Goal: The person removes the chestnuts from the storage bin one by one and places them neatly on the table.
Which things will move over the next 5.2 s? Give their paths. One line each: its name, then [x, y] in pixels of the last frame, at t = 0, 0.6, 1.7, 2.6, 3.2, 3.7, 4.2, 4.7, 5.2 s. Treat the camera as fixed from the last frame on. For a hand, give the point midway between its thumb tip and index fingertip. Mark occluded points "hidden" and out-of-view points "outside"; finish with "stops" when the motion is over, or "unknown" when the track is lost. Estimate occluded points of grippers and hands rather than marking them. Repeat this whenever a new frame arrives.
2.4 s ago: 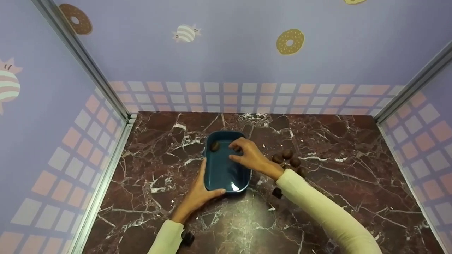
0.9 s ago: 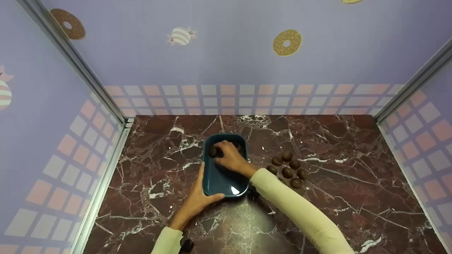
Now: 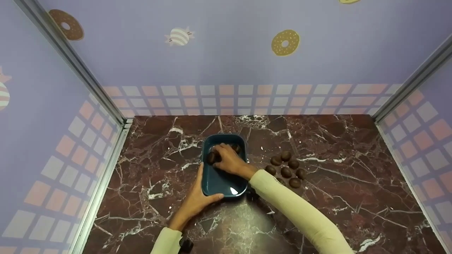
brown chestnut: [212, 157] [211, 171] [232, 166] [282, 159] [301, 167] [308, 177] [311, 182] stops
right hand: [210, 156] [209, 170] [229, 163] [277, 157] [298, 164] [305, 172] [307, 177] stops

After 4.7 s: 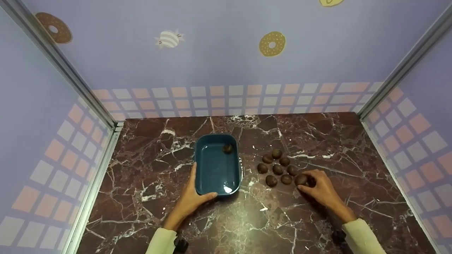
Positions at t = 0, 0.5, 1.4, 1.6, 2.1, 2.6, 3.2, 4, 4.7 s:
right hand: [297, 177] [297, 175] [268, 156] [262, 155] [253, 156] [240, 153] [226, 150] stops

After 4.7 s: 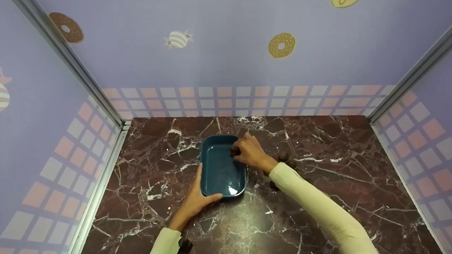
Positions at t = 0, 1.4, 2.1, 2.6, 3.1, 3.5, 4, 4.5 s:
brown chestnut: [235, 151] [233, 160] [234, 157] [244, 156] [260, 155] [273, 154] [290, 156] [302, 161]
right hand: [230, 151] [232, 159] [228, 156] [240, 154] [255, 153] [267, 153] [285, 153] [297, 158]

